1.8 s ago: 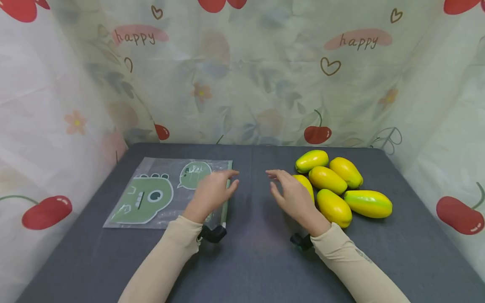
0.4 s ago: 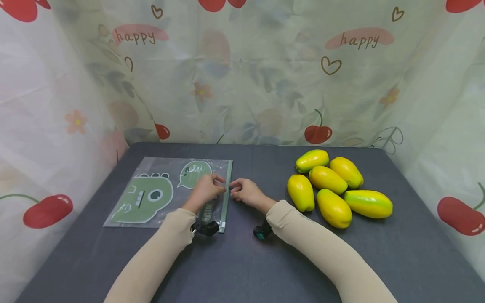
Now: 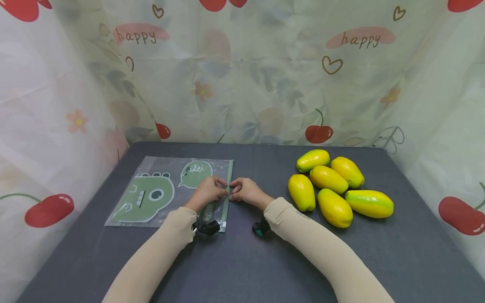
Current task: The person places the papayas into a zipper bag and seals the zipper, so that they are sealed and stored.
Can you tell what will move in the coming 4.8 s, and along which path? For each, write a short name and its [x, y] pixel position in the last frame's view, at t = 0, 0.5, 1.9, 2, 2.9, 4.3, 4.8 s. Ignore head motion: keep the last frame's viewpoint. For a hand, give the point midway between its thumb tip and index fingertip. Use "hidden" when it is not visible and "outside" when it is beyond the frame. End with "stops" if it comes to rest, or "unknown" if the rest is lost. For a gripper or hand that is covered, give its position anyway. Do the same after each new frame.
left hand: [228, 188] [230, 189] [219, 170] [216, 167] [208, 164] [214, 167] [217, 167]
right hand: [230, 191] [230, 191] [228, 189] [228, 189] [230, 190] [230, 185] [250, 167]

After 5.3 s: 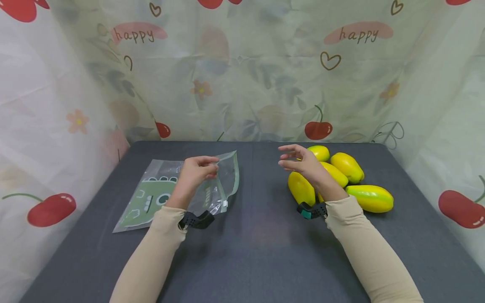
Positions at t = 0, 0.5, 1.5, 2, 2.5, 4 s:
clear zipper bag with green dinosaur print: [179, 190] [183, 191] [190, 190] stops
yellow-green papaya: [301, 189] [301, 189] [301, 189] [301, 189] [298, 189] [289, 175]
left hand: [220, 163] [224, 162] [232, 163] stops
right hand: [278, 156] [293, 160] [297, 172] [294, 174] [290, 177] [285, 162]

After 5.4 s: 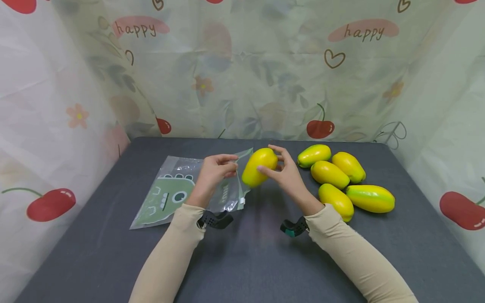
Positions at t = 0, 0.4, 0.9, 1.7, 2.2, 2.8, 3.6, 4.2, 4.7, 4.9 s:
yellow-green papaya: [259, 167] [254, 171] [248, 175] [237, 175] stops
right hand: [264, 155] [258, 161] [253, 166] [253, 171] [268, 164] [306, 153] [335, 170] [335, 188] [330, 196] [328, 197]

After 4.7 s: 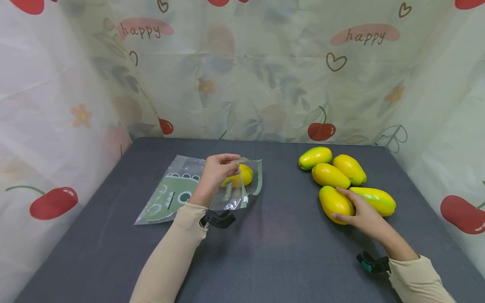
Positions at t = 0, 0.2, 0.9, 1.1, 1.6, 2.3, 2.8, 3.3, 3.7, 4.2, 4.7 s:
yellow-green papaya: [336, 205] [335, 205] [331, 203] [326, 198] [310, 186] [284, 185] [268, 187] [260, 185] [254, 183] [250, 185] [238, 189]
right hand: [331, 198] [329, 199] [324, 197] [320, 193] [305, 182] [280, 184] [267, 186] [261, 181] [259, 180] [256, 179] [254, 184]

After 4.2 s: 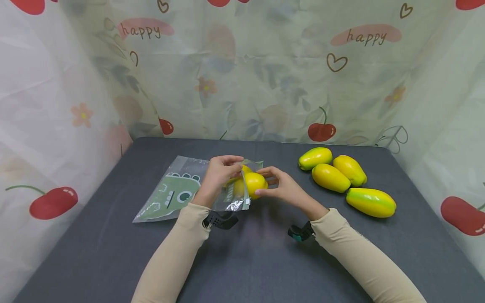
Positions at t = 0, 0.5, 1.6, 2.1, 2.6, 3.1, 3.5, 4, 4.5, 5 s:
yellow-green papaya: [249, 185] [239, 189] [235, 194] stops
right hand: [256, 180] [253, 184] [263, 184] [286, 177] [324, 174] [357, 174] [382, 177] [379, 181] [370, 190] [369, 194]

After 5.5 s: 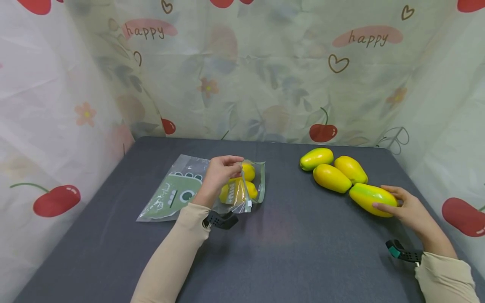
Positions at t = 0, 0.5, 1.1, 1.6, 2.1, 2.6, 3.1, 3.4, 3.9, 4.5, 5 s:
yellow-green papaya: [373, 199] [373, 190] [356, 178] [330, 178] [307, 183] [283, 193] [271, 194] [265, 193] [254, 191] [247, 191] [243, 191]
right hand: [372, 192] [372, 183] [357, 172] [331, 174] [308, 177] [284, 187] [273, 188] [268, 187] [259, 184] [257, 187] [254, 184]

